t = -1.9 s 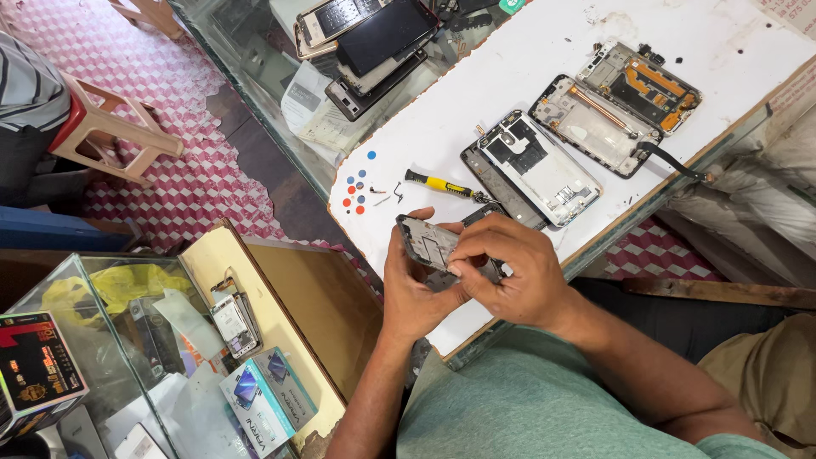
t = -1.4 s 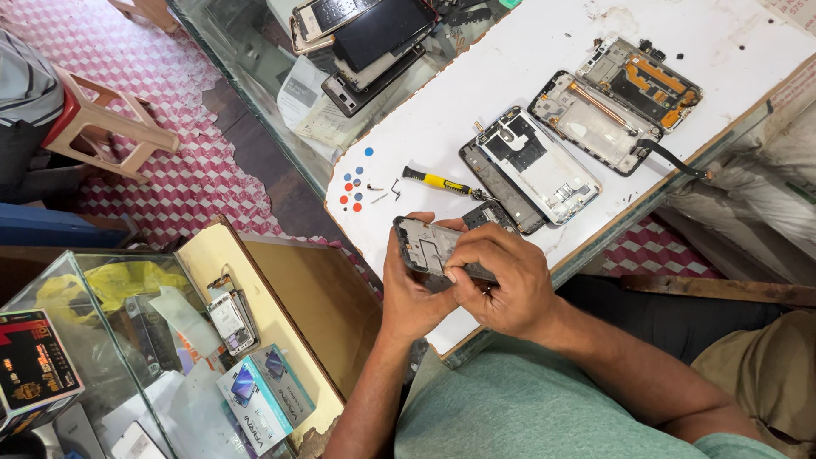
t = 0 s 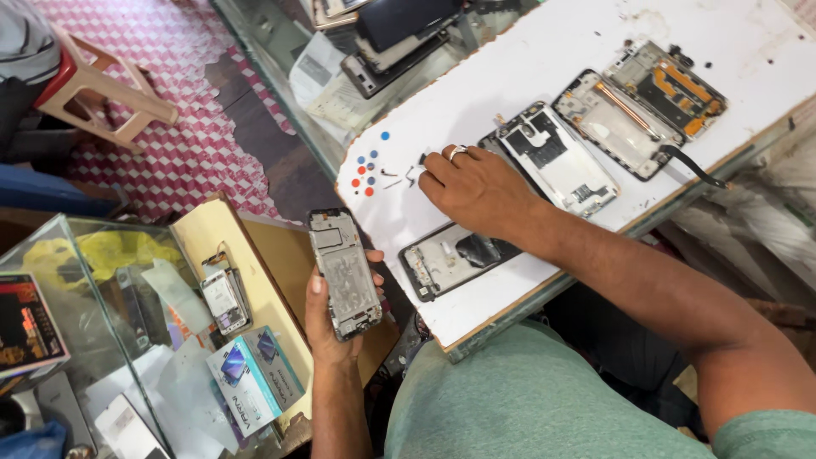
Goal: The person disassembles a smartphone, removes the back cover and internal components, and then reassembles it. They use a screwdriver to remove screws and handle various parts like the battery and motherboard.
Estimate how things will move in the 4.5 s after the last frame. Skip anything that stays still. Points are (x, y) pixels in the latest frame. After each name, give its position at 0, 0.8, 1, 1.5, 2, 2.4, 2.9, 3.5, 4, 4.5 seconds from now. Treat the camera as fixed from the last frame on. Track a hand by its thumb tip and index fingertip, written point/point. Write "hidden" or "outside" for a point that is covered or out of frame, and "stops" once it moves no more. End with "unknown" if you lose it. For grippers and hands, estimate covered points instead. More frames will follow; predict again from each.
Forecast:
grey phone mid-frame with black line pattern: (344, 273) (356, 266) (380, 270) (467, 250) (474, 249) (474, 249) (474, 255) (487, 250) stops
cracked phone display assembly with black flex cable: (617, 125) (617, 125) (617, 125) (617, 125) (617, 125) (617, 125) (613, 119) (623, 120) (566, 147) (441, 189)
copper-coloured tweezers: (627, 111) (627, 111) (627, 111) (627, 111) (627, 111) (627, 111) (627, 111) (611, 131) (596, 148) (558, 176)
left hand: (315, 279)/(350, 244) (328, 271)/(360, 237) (376, 275)/(394, 251) (451, 252)/(446, 217) (463, 294)/(449, 229) (460, 295)/(451, 241) (461, 300)/(455, 246) (480, 314)/(456, 219) (513, 203)/(498, 147) (383, 200)/(455, 163)
right hand: (442, 190)/(439, 184) (435, 178)/(439, 174) (483, 147)/(475, 137) (645, 190)/(633, 185) (674, 139)/(722, 99) (610, 176)/(627, 154) (617, 174)/(625, 169) (659, 129)/(657, 132) (595, 188)/(600, 183) (481, 265)/(498, 238)

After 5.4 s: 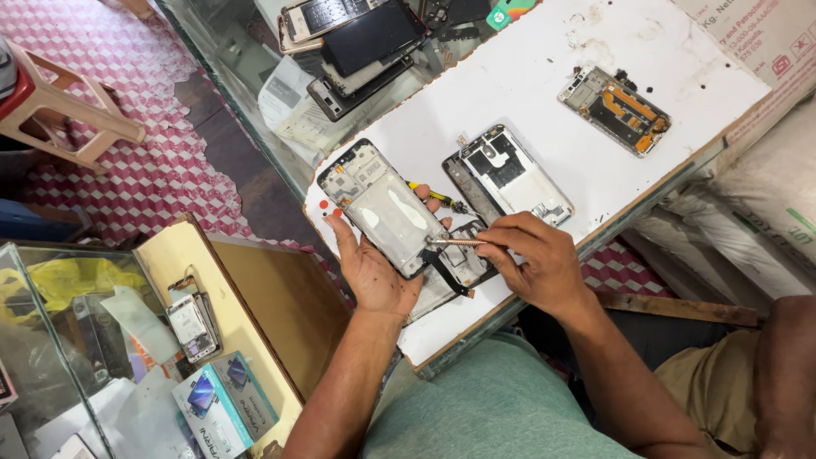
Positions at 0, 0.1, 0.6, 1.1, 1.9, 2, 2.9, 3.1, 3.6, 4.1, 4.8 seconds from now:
cracked phone display assembly with black flex cable: (381, 209) (379, 208) (399, 231) (434, 200) (375, 242) (380, 243) (381, 253) (383, 254) (398, 264) (403, 270) (410, 265)
copper-coloured tweezers: (459, 241) (470, 236) (536, 196) (525, 191) (537, 204) stops
left hand: (323, 217)/(398, 179) (317, 220)/(394, 180) (386, 214)/(384, 178) (432, 216)/(398, 168) (318, 211)/(409, 176) (310, 223)/(414, 185) (315, 234)/(398, 182) (311, 235)/(400, 185) (338, 238)/(428, 197) (353, 241)/(439, 208) (359, 236)/(441, 204)
right hand: (477, 251)/(481, 235) (483, 244)/(486, 229) (534, 200)/(545, 193) (533, 201)/(549, 189) (449, 305)/(456, 287) (450, 311)/(454, 290) (485, 259)/(483, 250) (484, 260)/(486, 249) (488, 253)/(491, 243) (488, 252)/(490, 240) (496, 247)/(500, 237)

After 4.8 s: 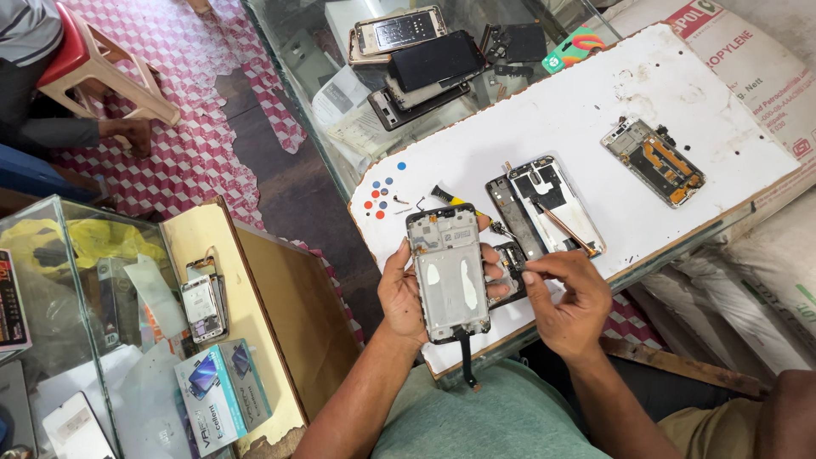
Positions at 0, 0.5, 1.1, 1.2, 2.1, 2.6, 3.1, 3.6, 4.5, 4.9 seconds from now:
cracked phone display assembly with black flex cable: (449, 273) (465, 292) (470, 295) (470, 290) (483, 274) (503, 243) (493, 275) (456, 288) (350, 317) (374, 302)
left hand: (402, 239)/(483, 221) (424, 257)/(467, 254) (439, 249)/(482, 252) (441, 246)/(484, 250) (451, 232)/(495, 231) (481, 198)/(516, 202) (470, 222)/(513, 231) (389, 253)/(475, 238) (270, 314)/(354, 252) (300, 291)/(385, 244)
right hand: (526, 271)/(532, 262) (480, 269)/(477, 257) (472, 270)/(469, 255) (472, 266)/(469, 253) (489, 239)/(475, 227) (493, 209)/(492, 197) (479, 246)/(479, 239) (514, 238)/(509, 240) (458, 216)/(455, 212) (436, 195)/(435, 191)

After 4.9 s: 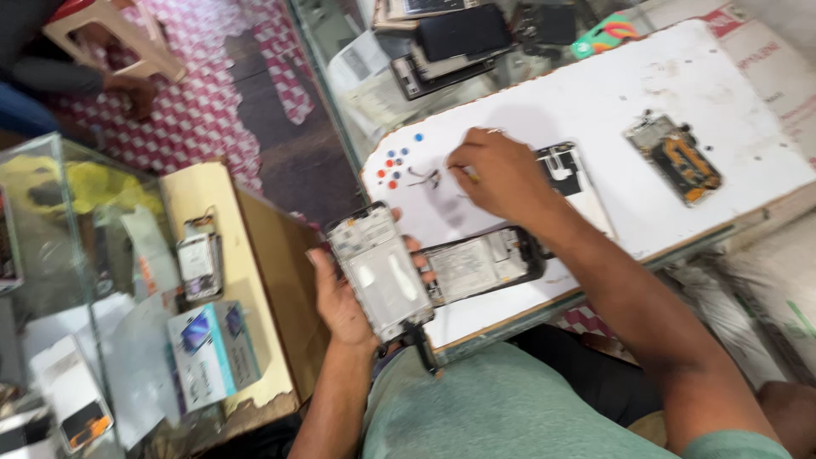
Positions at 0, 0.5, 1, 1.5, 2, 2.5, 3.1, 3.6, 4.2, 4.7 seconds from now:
cracked phone display assembly with black flex cable: (380, 272) (418, 260) (443, 269) (452, 279) (401, 250) (479, 271) (480, 266) (449, 249) (418, 236) (409, 224)
copper-coloured tweezers: hidden hidden (578, 208) (580, 205) (583, 193) (587, 189) (589, 191) (586, 192) (586, 190) (602, 198)
black phone housing frame: (528, 252) (528, 252) (528, 252) (528, 252) (528, 252) (528, 252) (528, 252) (499, 254) (449, 238) (438, 224)
left hand: (307, 252)/(395, 214) (380, 223)/(446, 211) (421, 220)/(440, 228) (435, 231)/(460, 245) (421, 227)/(459, 233) (489, 235)/(492, 223) (476, 308)/(474, 220) (453, 279)/(460, 220) (427, 245)/(434, 207) (417, 234)/(423, 191)
right hand: (451, 171)/(450, 166) (559, 198)/(557, 186) (579, 225)/(583, 215) (568, 228)/(577, 215) (567, 218)/(574, 207) (565, 211)/(573, 200) (565, 215)/(580, 202) (564, 214)/(578, 202) (566, 214)/(579, 204) (572, 268)/(579, 258)

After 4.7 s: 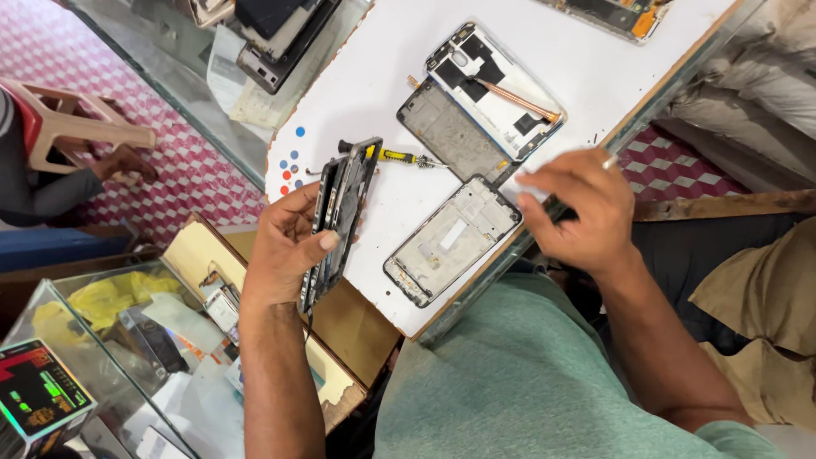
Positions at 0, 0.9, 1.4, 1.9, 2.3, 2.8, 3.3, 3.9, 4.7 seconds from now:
cracked phone display assembly with black flex cable: (331, 229) (356, 237) (364, 229) (369, 218) (432, 227) (417, 249) stops
grey phone frame plate with rectangular cut-out: (453, 240) (453, 240) (448, 244) (451, 269) (450, 166) (409, 200) (385, 204) (384, 210) (383, 217)
black phone housing frame: (348, 223) (368, 225) (386, 208) (406, 204) (481, 210) hidden hidden hidden hidden
left hand: (338, 240)/(336, 183) (365, 248)/(356, 194) (378, 248)/(362, 194) (386, 251)/(362, 191) (437, 263)/(418, 201) (431, 269)/(383, 169) (343, 227)/(378, 171) (365, 232)/(358, 178) (357, 247)/(363, 168)
right hand: (523, 190)/(523, 178) (527, 245)/(510, 233) (529, 231)/(506, 226) (545, 241)/(547, 233) (537, 181)/(543, 176) (500, 222)/(506, 212) (465, 239)/(473, 226) (483, 215)/(461, 211) (434, 242)/(429, 231)

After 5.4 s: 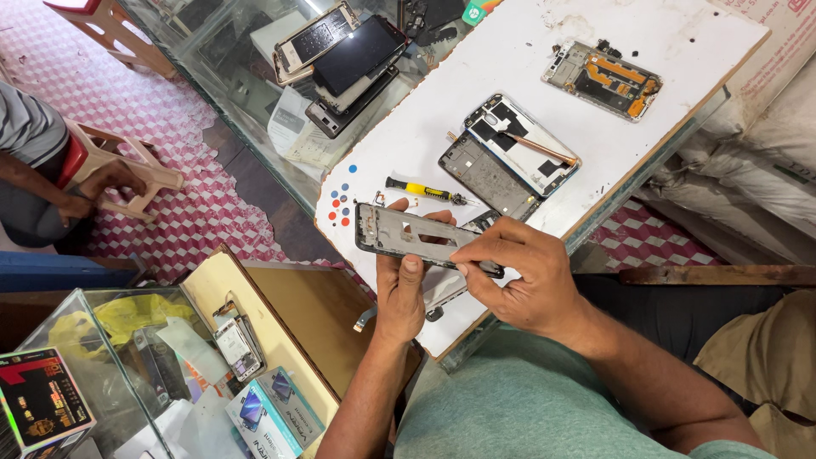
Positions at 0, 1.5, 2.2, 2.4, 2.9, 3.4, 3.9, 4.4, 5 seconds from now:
grey phone frame plate with rectangular cut-out: (423, 240) (433, 233) (435, 234) (435, 234) (438, 239) (433, 227) (411, 232) (390, 236) (393, 238)
left hand: (414, 257)/(404, 205) (435, 236)/(423, 197) (436, 230)/(429, 194) (433, 230)/(428, 196) (438, 235)/(433, 201) (420, 212)/(429, 186) (381, 228)/(418, 178) (349, 223)/(409, 178) (339, 225)/(411, 181)
right hand: (463, 266)/(455, 248) (458, 258)/(452, 252) (463, 256)/(458, 254) (464, 257)/(455, 252) (468, 261)/(459, 260) (471, 221)/(461, 214) (491, 226)/(488, 218) (488, 228)/(484, 223) (487, 229)/(480, 227)

